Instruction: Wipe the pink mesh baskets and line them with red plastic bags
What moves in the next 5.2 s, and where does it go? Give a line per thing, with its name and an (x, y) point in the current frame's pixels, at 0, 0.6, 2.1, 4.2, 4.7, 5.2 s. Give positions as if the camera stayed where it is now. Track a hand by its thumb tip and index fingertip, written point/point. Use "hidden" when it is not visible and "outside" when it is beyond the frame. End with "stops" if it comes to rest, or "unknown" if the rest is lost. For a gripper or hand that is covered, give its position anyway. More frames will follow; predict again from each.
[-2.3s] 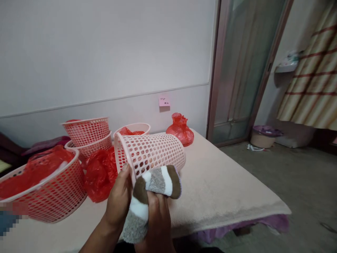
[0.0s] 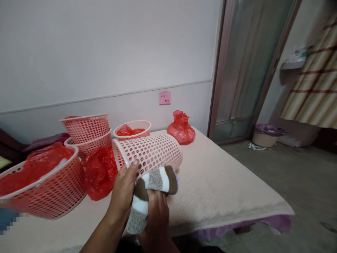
pink mesh basket: (148, 155) (146, 170) (148, 152) (152, 153) (151, 175) (132, 198)
brown, white and gray striped cloth: (151, 188) (190, 180) hidden (162, 188) (172, 178) (181, 170)
left hand: (138, 158)/(142, 159) (150, 217)/(160, 203) (140, 160)/(143, 160) (125, 165)/(126, 159) (102, 175)/(103, 168) (77, 189)/(84, 184)
right hand: (138, 204)/(145, 189) (176, 179)/(182, 175) unknown

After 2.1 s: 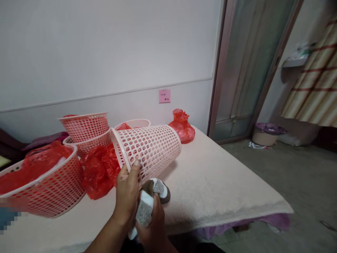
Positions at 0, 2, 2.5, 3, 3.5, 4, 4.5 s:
pink mesh basket: (146, 151) (150, 152) (149, 174) (131, 198) (129, 183) (135, 166) (127, 167)
brown, white and gray striped cloth: hidden (160, 187) (171, 177) (181, 168) (168, 173) (183, 181) (180, 185)
left hand: (138, 159)/(141, 159) (123, 164)/(124, 158) (98, 174)/(100, 167) (73, 189)/(81, 184) (108, 207)/(118, 194) (98, 191)/(98, 187) (113, 206)/(121, 194)

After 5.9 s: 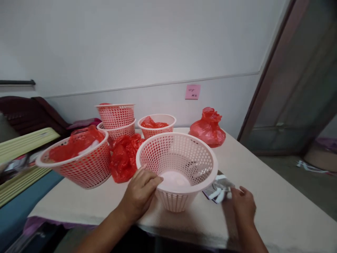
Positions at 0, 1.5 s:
pink mesh basket: (177, 171) (190, 169)
left hand: (154, 184)/(162, 180) (127, 182)/(128, 189)
right hand: (230, 186)/(234, 184) (198, 204)/(199, 204)

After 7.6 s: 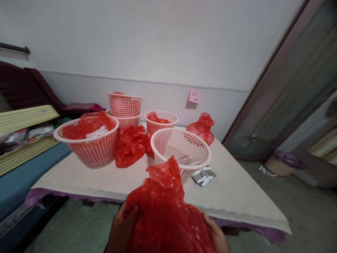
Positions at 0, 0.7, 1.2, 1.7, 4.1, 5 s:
red plastic bag: (166, 214) (169, 209) (180, 208) (185, 214) (191, 147) (179, 150)
left hand: (141, 205)/(140, 200) (111, 192)/(113, 190) (123, 189)/(126, 188) (153, 185)/(147, 182) (156, 137)/(158, 142) (150, 133)/(149, 137)
right hand: (204, 206)/(193, 204) (226, 204)/(223, 197) (224, 191)/(217, 182) (208, 192)/(196, 184) (241, 144)/(230, 142) (205, 148)/(204, 151)

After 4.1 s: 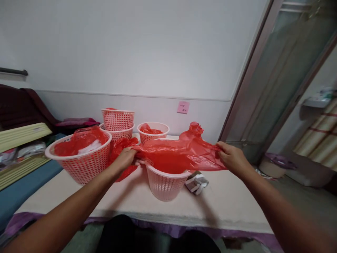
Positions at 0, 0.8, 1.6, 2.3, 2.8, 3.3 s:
red plastic bag: (176, 156) (169, 159) (171, 171) (171, 165) (168, 166) (167, 166)
left hand: (144, 148)/(146, 153) (140, 145)/(140, 149) (144, 170)/(142, 163) (157, 147)/(156, 150) (153, 145)/(155, 142) (158, 138)/(152, 142)
right hand: (219, 151)/(211, 149) (193, 156)/(193, 158) (194, 164)/(193, 162) (189, 147)/(194, 150) (184, 146)/(181, 137) (182, 142)/(182, 145)

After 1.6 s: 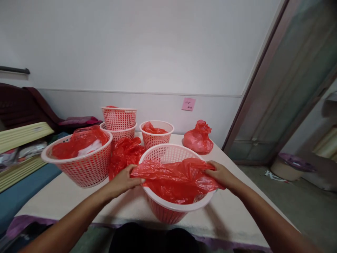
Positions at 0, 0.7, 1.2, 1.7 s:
red plastic bag: (176, 180) (177, 173) (173, 173) (172, 173)
left hand: (146, 180)/(144, 170) (161, 151)/(159, 155) (156, 148)/(158, 145) (161, 140)/(155, 145)
right hand: (203, 171)/(202, 168) (197, 151)/(204, 155) (192, 149)/(187, 139) (188, 145)/(189, 147)

